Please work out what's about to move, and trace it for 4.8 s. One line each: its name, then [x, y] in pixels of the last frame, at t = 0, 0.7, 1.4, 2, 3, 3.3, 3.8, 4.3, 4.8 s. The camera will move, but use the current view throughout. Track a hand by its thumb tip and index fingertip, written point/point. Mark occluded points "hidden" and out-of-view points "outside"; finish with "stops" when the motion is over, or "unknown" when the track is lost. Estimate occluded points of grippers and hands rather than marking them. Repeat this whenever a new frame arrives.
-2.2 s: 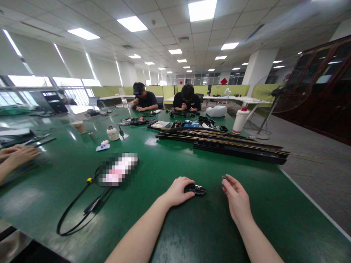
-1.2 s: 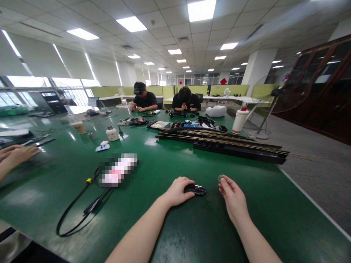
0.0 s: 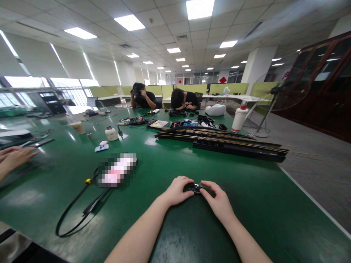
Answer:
right hand: [202, 189]/[201, 183] [198, 194]/[196, 189] [202, 189]/[199, 184] [203, 188]/[201, 184] [204, 188]/[201, 184] [204, 187]/[201, 184] [200, 194]/[198, 188] stops

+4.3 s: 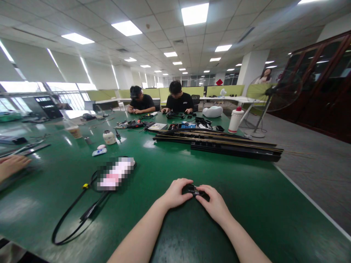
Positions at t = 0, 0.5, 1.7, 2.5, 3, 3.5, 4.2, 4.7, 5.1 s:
small green circuit board: [195, 190] [196, 190] [214, 178] [218, 177] [217, 177] [204, 183] [196, 189] stops
right hand: [198, 196]/[196, 189] [198, 196]/[196, 190] [214, 180]/[216, 177] [219, 179]/[220, 175] [218, 179]/[220, 175] [205, 186]/[205, 180] [199, 198]/[195, 188] [204, 189]/[202, 181] [206, 185]/[205, 182]

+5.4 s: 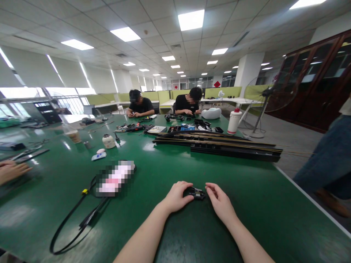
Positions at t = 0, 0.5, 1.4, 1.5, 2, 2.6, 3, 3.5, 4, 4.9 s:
small green circuit board: [198, 191] [198, 191] [198, 191] [198, 191] [197, 192] [200, 190] [207, 185] [213, 181] [216, 181] [217, 181]
right hand: [207, 188]/[205, 185] [208, 188]/[205, 186] [206, 190]/[202, 187] [205, 191]/[201, 188] [199, 198]/[197, 192] [203, 193]/[201, 188] [208, 188]/[207, 183] [213, 184]/[214, 180] [217, 183]/[217, 179] [220, 183]/[219, 178]

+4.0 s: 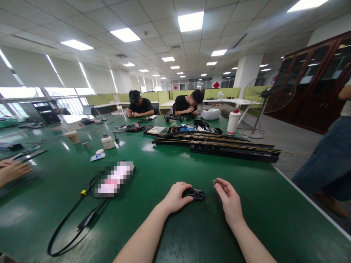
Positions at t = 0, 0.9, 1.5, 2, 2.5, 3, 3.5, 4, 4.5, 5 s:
small green circuit board: [214, 181] [216, 181] [203, 187] [195, 192] stops
right hand: [216, 184]/[216, 180] [219, 183]/[218, 178] [204, 190]/[203, 185] [198, 198]/[194, 193] [200, 200]/[196, 190] [205, 192]/[201, 186] [207, 190]/[203, 186] stops

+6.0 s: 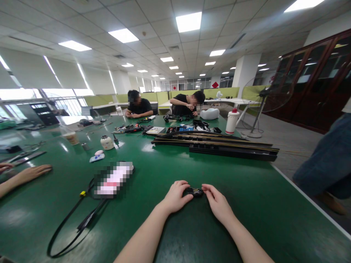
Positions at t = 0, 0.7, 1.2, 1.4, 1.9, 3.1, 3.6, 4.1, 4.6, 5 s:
small green circuit board: [196, 191] [196, 191] [196, 192] [198, 190] [207, 183] [215, 179] [203, 185] [195, 192] stops
right hand: [206, 190]/[201, 186] [199, 195]/[197, 190] [198, 198]/[196, 194] [200, 195]/[198, 190] [208, 185]/[208, 182] [216, 181]/[217, 178] [204, 189]/[203, 183] [197, 200]/[194, 193] [209, 185]/[205, 184] [209, 186]/[204, 185]

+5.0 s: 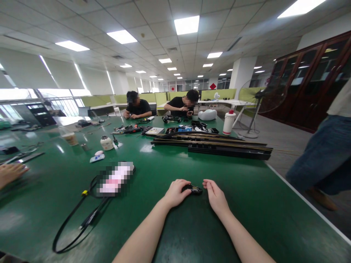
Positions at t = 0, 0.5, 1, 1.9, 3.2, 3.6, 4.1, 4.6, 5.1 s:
small green circuit board: [195, 188] [195, 188] [195, 188] [195, 188] [198, 187] [205, 181] [214, 177] [214, 176] [205, 180]
right hand: [207, 182]/[203, 181] [209, 181]/[207, 179] [216, 181]/[216, 178] [204, 187]/[199, 183] [201, 187]/[199, 183] [205, 182]/[206, 178] [215, 178]/[215, 175] [217, 177]/[216, 176] [205, 182]/[205, 178]

